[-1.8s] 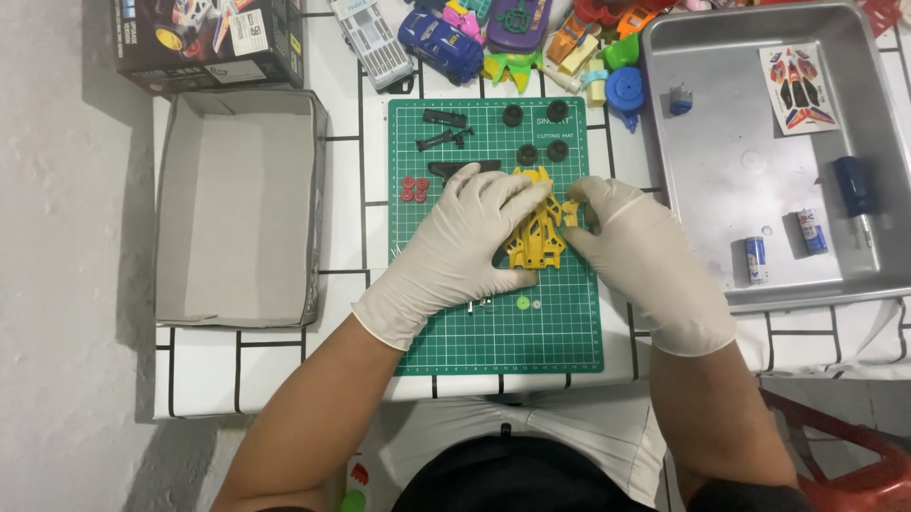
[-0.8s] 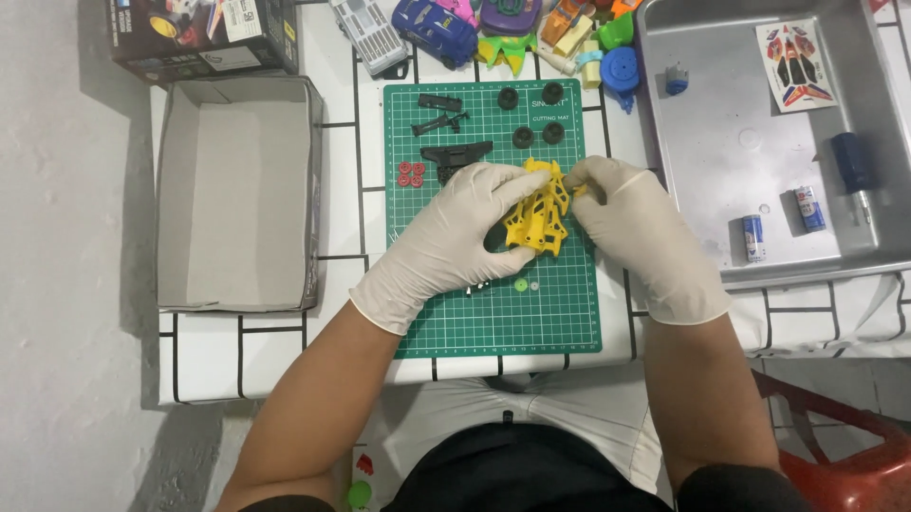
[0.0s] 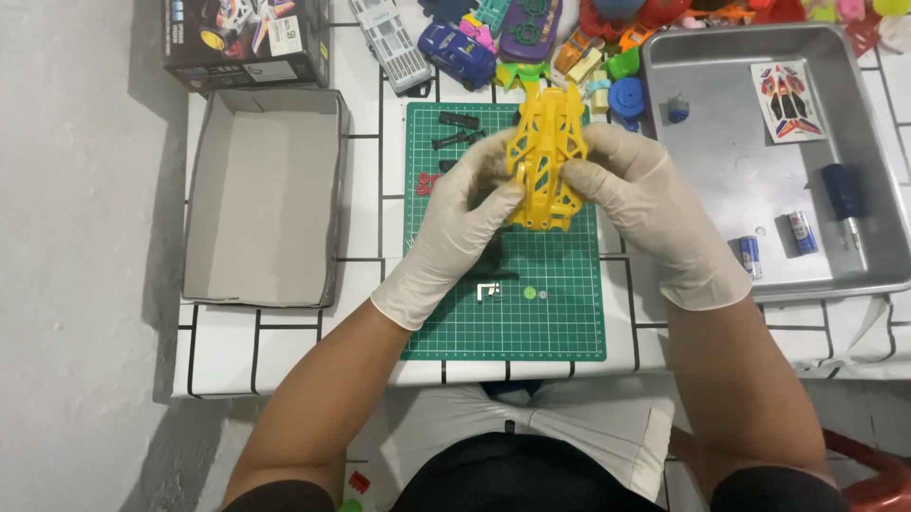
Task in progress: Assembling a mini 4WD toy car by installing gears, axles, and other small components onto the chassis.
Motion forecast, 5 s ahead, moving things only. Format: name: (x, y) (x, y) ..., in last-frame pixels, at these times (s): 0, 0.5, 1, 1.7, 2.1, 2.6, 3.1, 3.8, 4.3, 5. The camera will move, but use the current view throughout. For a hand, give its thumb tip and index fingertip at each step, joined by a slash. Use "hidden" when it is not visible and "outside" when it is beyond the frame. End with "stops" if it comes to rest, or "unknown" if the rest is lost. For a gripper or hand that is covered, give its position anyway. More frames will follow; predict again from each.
yellow toy car body shell: (547, 156) (508, 94) (503, 106) (505, 103) (504, 93) (527, 103) (544, 113) (557, 148) (561, 141) (554, 119)
small yellow spoiler: (597, 148) (605, 102) (565, 143) (532, 162) (514, 167) (527, 167) (534, 164) stops
left hand: (531, 185)/(526, 129) (493, 117)/(502, 104) (495, 130)/(493, 106) (498, 133)/(495, 109) (497, 133)/(494, 103) (512, 148)/(508, 114) (521, 160)/(516, 117) (532, 164)/(526, 120) (537, 168)/(532, 117) (534, 168)/(520, 110)
right hand: (545, 167)/(540, 160) (593, 121)/(635, 56) (542, 153)/(555, 132) (528, 166)/(539, 136) (529, 169)/(541, 146) (534, 170)/(548, 153) (534, 165)/(562, 141) (535, 178)/(555, 126) (537, 171)/(551, 140) (534, 164)/(549, 140)

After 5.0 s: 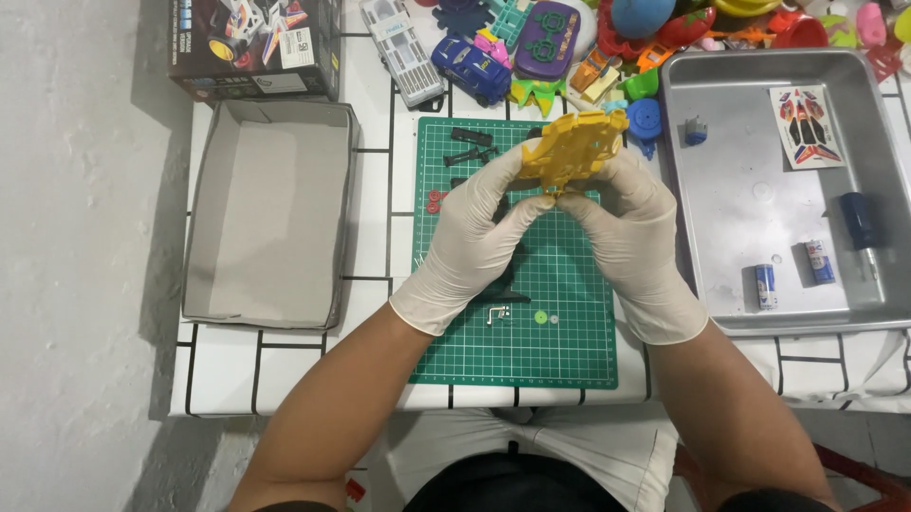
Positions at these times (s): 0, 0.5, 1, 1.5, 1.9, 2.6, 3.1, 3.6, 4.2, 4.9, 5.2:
yellow toy car body shell: (574, 148) (570, 142) (561, 131) (574, 144) (577, 137) (574, 146) (561, 141) (534, 110) (574, 171) (554, 241) (552, 239)
small yellow spoiler: (558, 192) (559, 190) (563, 189) (563, 192) (565, 191) (561, 193) (548, 188) (543, 180) (584, 229) (560, 283) (559, 282)
left hand: (551, 198)/(539, 139) (551, 195)/(535, 134) (554, 193)/(538, 122) (551, 196)/(542, 127) (543, 199)/(539, 139) (537, 198)/(542, 143) (553, 198)/(543, 130) (543, 185)/(508, 107) (518, 182)/(513, 129) (494, 247)/(500, 180) (497, 248)/(506, 180)
right hand: (550, 192)/(566, 168) (548, 192)/(564, 163) (543, 202)/(562, 158) (545, 195)/(562, 158) (548, 192)/(567, 166) (545, 195)/(562, 167) (553, 191)/(569, 168) (544, 200)/(608, 108) (576, 236)/(599, 184) (564, 292)/(571, 258) (561, 292)/(569, 259)

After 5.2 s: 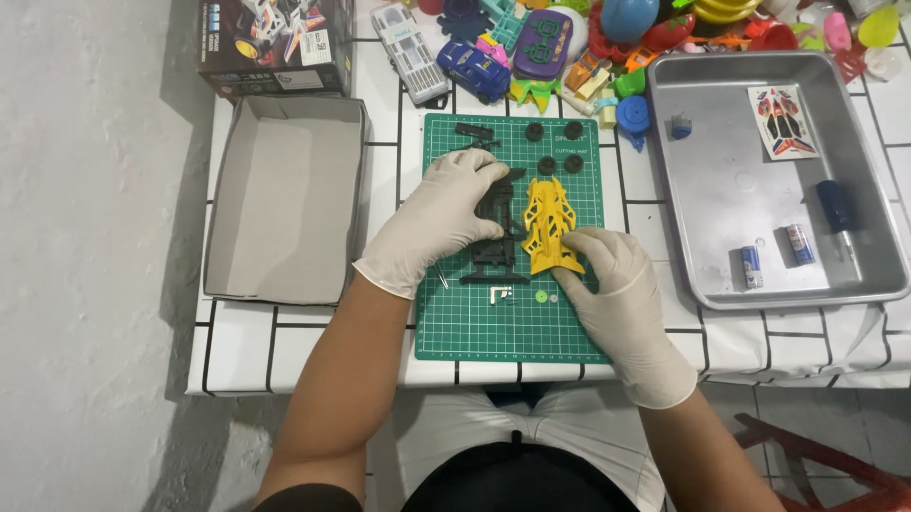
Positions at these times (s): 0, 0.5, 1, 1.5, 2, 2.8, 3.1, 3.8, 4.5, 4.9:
black toy tire: (534, 131) (534, 131) (534, 131) (534, 131) (535, 132) (547, 136) (546, 137) (558, 139) (565, 137) (567, 137)
black toy tire: (545, 166) (545, 166) (545, 166) (545, 166) (545, 166) (545, 166) (546, 163) (562, 152) stops
left hand: (498, 233)/(505, 170) (501, 237)/(506, 170) (502, 193)/(505, 154) (506, 169)/(509, 152) (529, 160)/(538, 123) (534, 165)/(547, 146) (542, 177)/(544, 171) (555, 179)/(563, 157) stops
right hand: (559, 273)/(566, 241) (559, 271)/(564, 240) (582, 256)/(588, 230) (560, 171)/(540, 154) (585, 159)/(561, 122) (596, 171)/(578, 153) (578, 174)/(575, 165) (582, 166)/(574, 154) (589, 150)/(575, 133) (589, 155)/(579, 138)

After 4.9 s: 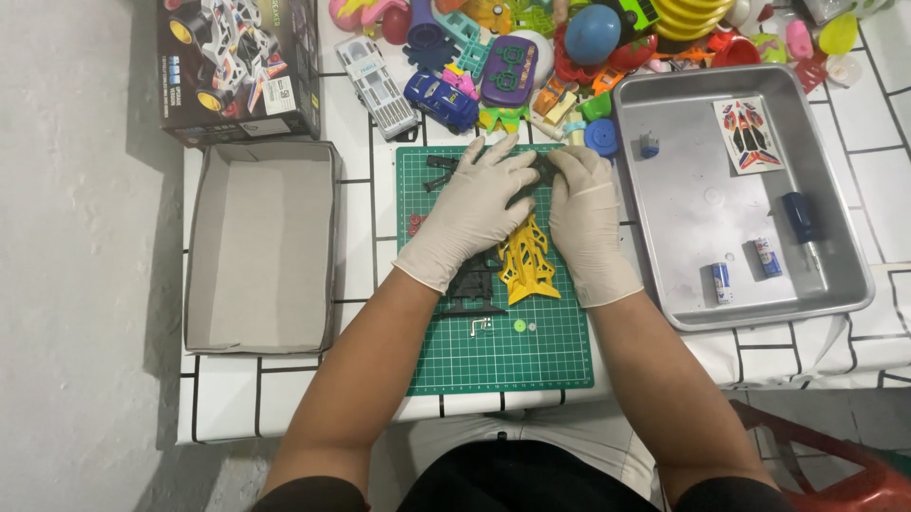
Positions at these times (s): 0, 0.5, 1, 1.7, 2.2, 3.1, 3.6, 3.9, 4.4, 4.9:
small red roller: hidden hidden hidden hidden hidden hidden (471, 202) (491, 215) (501, 194) (498, 198)
left hand: (534, 201)/(538, 184) (534, 202)/(540, 184) (487, 162)/(494, 146) (428, 182)/(434, 171) (413, 178)/(424, 166) (426, 218)/(428, 222) (468, 209)/(473, 198) (496, 218)/(494, 198) (470, 230)/(467, 189) (468, 238)/(466, 198)
right hand: (562, 177)/(551, 161) (563, 175)/(550, 159) (573, 173)/(551, 156) (555, 169)/(527, 160) (557, 172)/(532, 157) (585, 183)/(567, 160) (483, 223)/(495, 199) (487, 221)/(491, 203) (501, 199)/(497, 184) (503, 203)/(492, 191)

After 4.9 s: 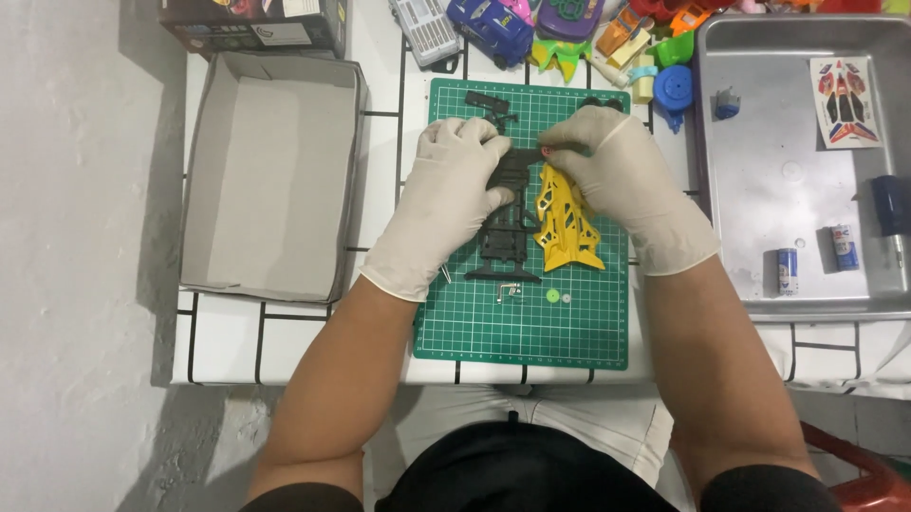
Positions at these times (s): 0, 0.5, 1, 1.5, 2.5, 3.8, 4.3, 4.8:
left hand: (505, 195)/(507, 149) (504, 194)/(507, 147) (505, 195)/(506, 148) (507, 195)/(506, 146) (508, 194)/(505, 148) (509, 192)/(508, 142) (458, 201)/(454, 197) (444, 231)/(444, 229)
right hand: (552, 157)/(541, 142) (549, 157)/(535, 141) (550, 162)/(533, 144) (556, 147)/(537, 146) (558, 139)/(537, 134) (606, 131)/(582, 110) (626, 110)/(632, 47) (625, 116)/(616, 65)

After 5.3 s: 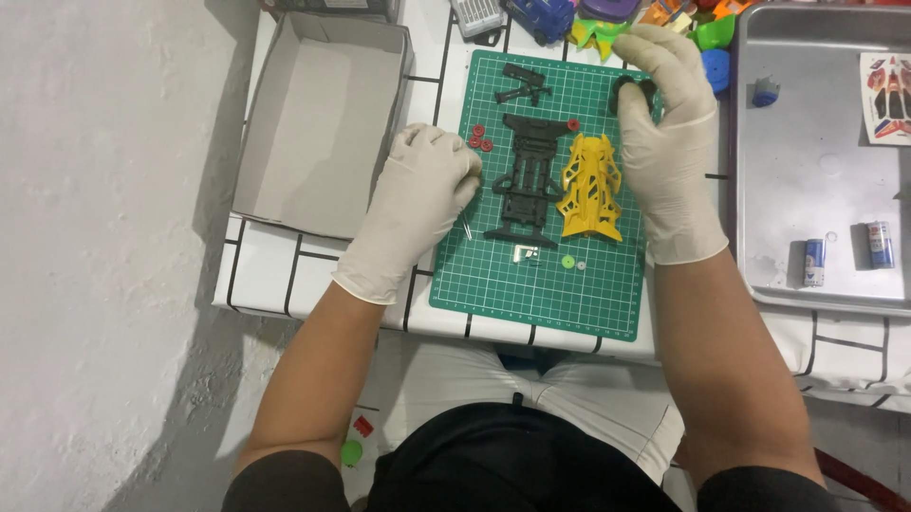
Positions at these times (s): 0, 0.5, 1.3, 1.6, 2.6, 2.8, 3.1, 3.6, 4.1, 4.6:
tiny metal screw: hidden (563, 78) (563, 105) (564, 111) (570, 117) (567, 118) (565, 119) (565, 122) (591, 106) (594, 104)
left hand: (472, 175)/(472, 183) (559, 77)/(569, 72) (568, 107)/(559, 81) (570, 113)/(567, 91) (565, 122)/(572, 116) (566, 125)/(569, 118) (565, 124)/(570, 121) (571, 122)/(576, 118) (543, 136)/(543, 91) (538, 161)/(542, 103)
right hand: (634, 83)/(613, 45) (595, 94)/(588, 83) (566, 109)/(565, 97) (565, 118)/(565, 106) (580, 118)/(573, 114) (577, 117)/(570, 112) (572, 122)/(570, 116) (566, 131)/(561, 116) (598, 106)/(597, 106) (602, 107)/(599, 107)

